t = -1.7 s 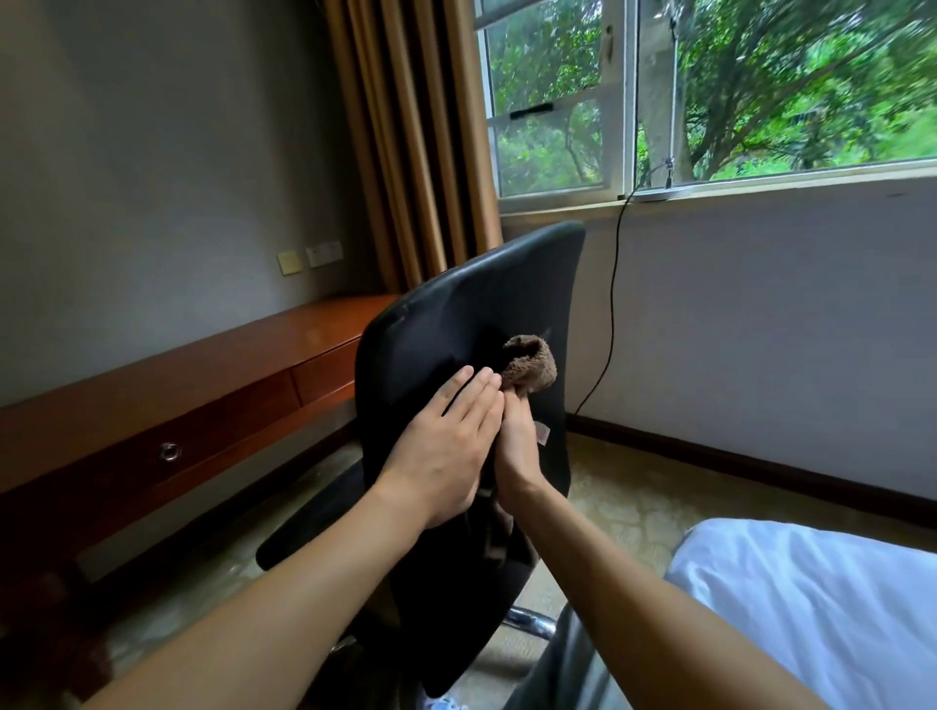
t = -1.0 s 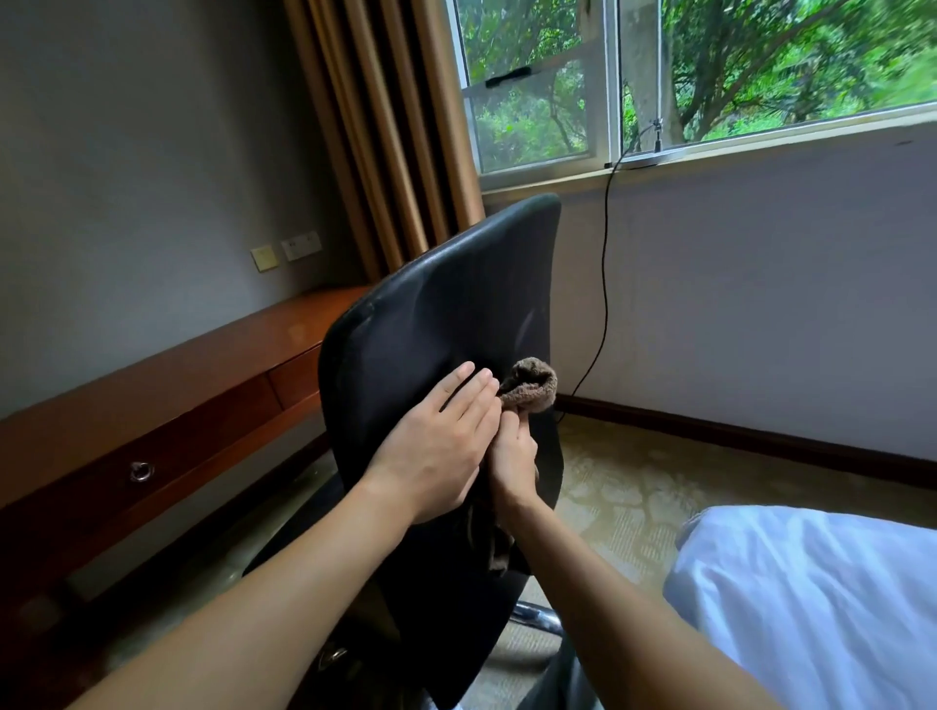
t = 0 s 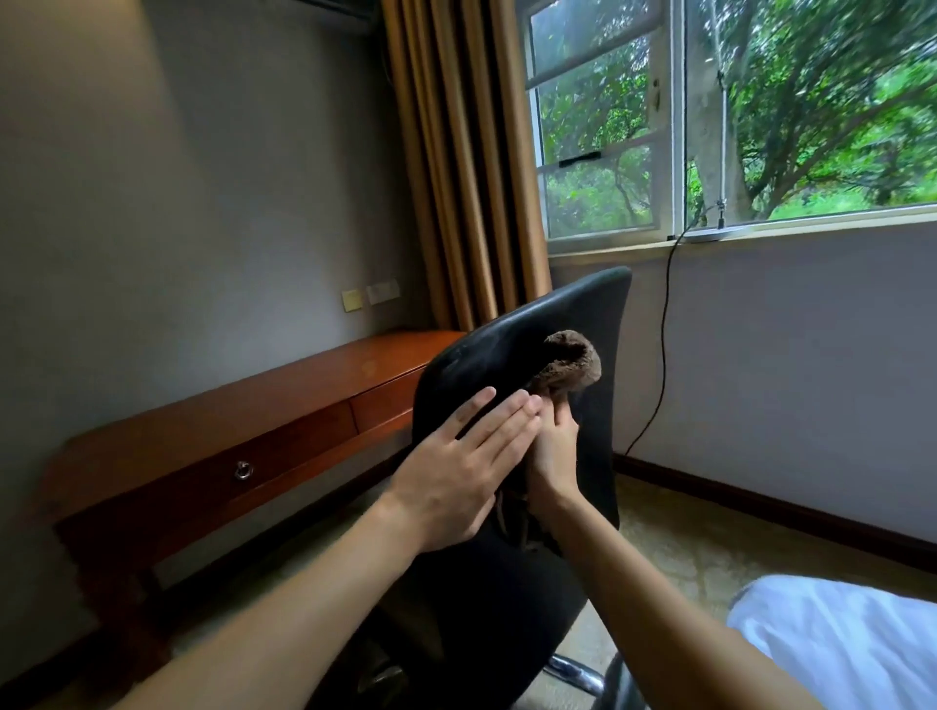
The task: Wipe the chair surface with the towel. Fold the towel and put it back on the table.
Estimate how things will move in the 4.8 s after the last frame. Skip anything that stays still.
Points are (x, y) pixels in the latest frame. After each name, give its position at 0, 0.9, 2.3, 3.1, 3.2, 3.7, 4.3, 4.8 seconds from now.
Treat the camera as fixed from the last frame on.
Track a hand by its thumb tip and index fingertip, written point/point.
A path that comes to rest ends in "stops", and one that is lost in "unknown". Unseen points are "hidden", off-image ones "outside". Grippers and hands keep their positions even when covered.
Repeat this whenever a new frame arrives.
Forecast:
brown towel: (559, 388) (462, 380) (239, 546) (216, 401) (202, 381) (116, 309) outside outside
left hand: (490, 477)/(527, 405) (409, 441)/(395, 352) (218, 490)/(225, 468) (208, 403)/(214, 391) (193, 384)/(201, 373) (110, 299)/(110, 295) outside outside
right hand: (534, 390)/(524, 382) (410, 378)/(444, 323) (239, 479)/(216, 473) (221, 389)/(206, 389) (206, 371)/(197, 370) (134, 287)/(125, 290) outside outside

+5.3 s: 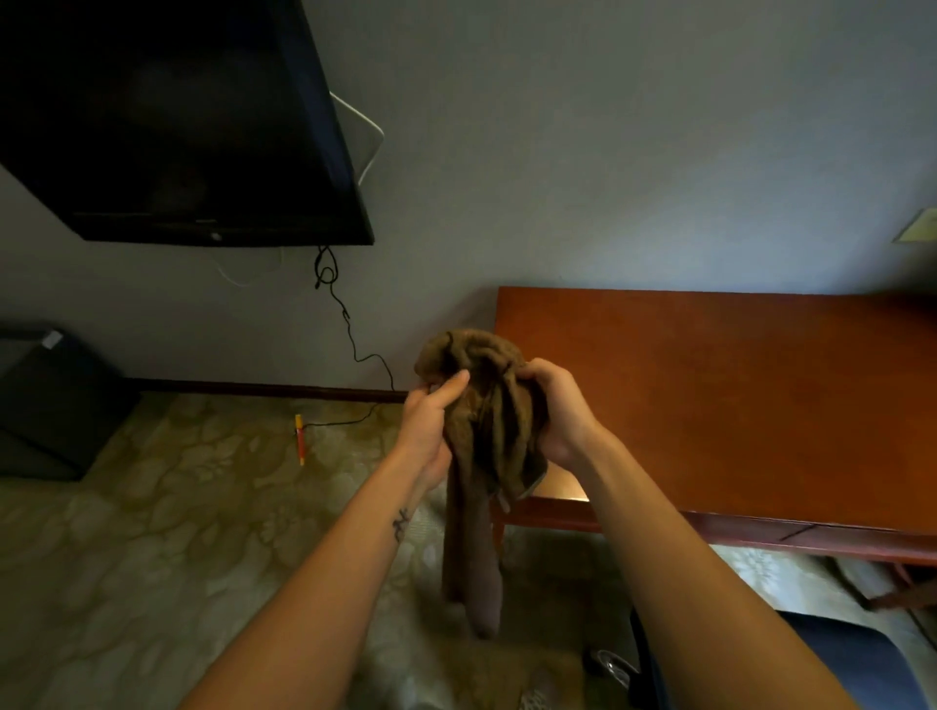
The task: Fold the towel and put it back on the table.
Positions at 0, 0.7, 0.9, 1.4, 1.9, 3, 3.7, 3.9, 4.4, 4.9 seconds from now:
brown towel: (486, 432) (416, 362) (393, 344) (368, 334) (360, 336) (361, 346) (359, 334) stops
left hand: (474, 381)/(469, 377) (407, 305)/(431, 322) (381, 294)/(401, 310) (336, 305)/(349, 285) (335, 309)/(335, 294) (292, 302)/(282, 286) (275, 316)/(275, 292) (283, 305)/(279, 283) (279, 304)/(295, 296) (298, 309)/(294, 287)
right hand: (514, 374)/(489, 386) (456, 322)/(427, 339) (404, 322)/(397, 331) (411, 294)/(398, 301) (401, 304)/(420, 287) (443, 296)/(441, 285) (437, 302)/(438, 287) (445, 297)/(440, 282) (451, 294)/(460, 292) (454, 290)/(450, 294)

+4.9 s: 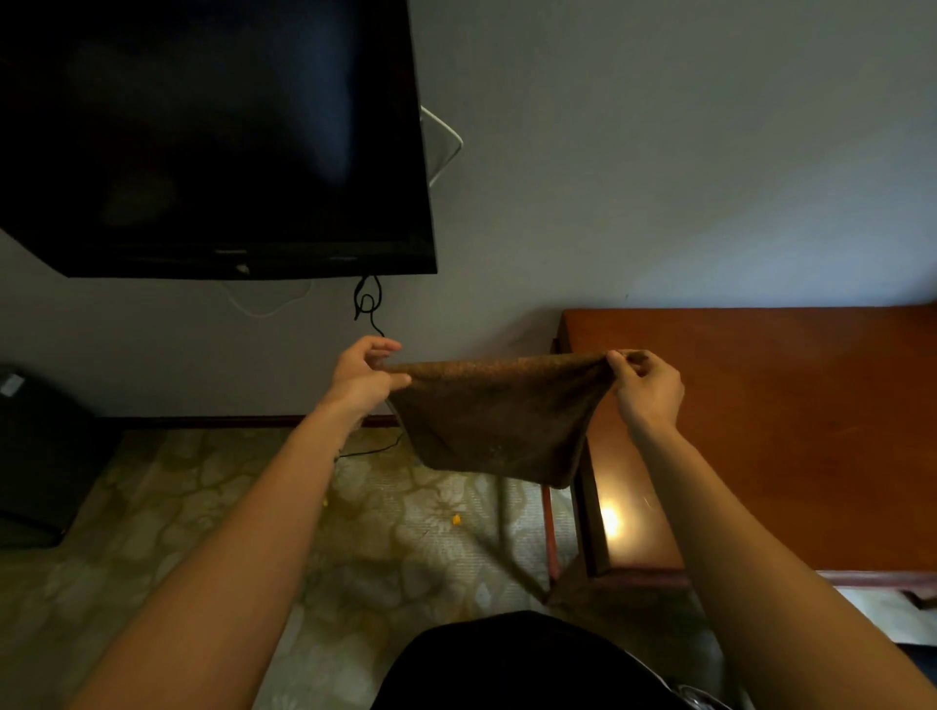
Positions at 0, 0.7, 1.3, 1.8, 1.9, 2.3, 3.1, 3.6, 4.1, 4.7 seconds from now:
brown towel: (498, 414) (503, 432) (497, 447) (503, 458) (506, 459) (506, 437) (502, 421) (513, 403) (505, 421) (509, 412)
left hand: (408, 380)/(401, 352) (436, 389)/(438, 384) (485, 383)/(495, 383) (479, 409)/(498, 411) (474, 418)/(490, 416) (473, 425)/(471, 425) (482, 372)/(496, 389) (509, 363)/(485, 369) (496, 403)/(489, 393) (487, 407)/(485, 377)
right hand: (613, 352)/(610, 357) (566, 372)/(558, 385) (503, 401)/(502, 396) (514, 409)/(510, 402) (519, 408)/(516, 402) (534, 391)/(531, 388) (551, 355)/(540, 357) (564, 328)/(524, 346) (541, 379)/(561, 358) (534, 399)/(540, 362)

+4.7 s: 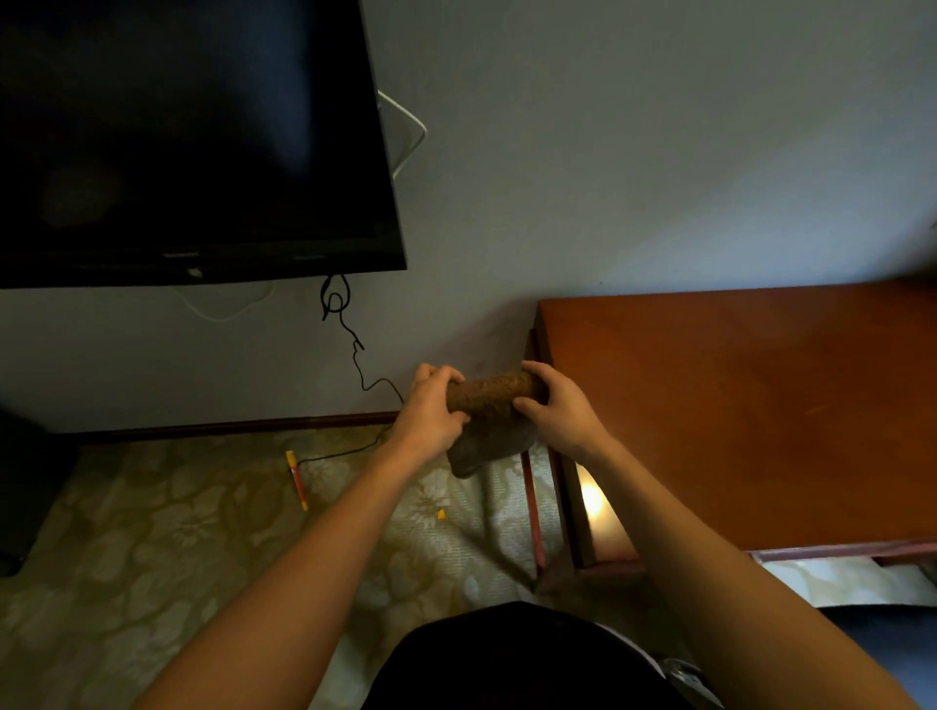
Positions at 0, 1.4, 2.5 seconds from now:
brown towel: (490, 416) (616, 325) (587, 324)
left hand: (467, 411)/(464, 380) (583, 290)/(578, 292) (569, 338)/(570, 309)
right hand: (516, 401)/(520, 362) (640, 281)/(644, 281) (590, 351)/(601, 315)

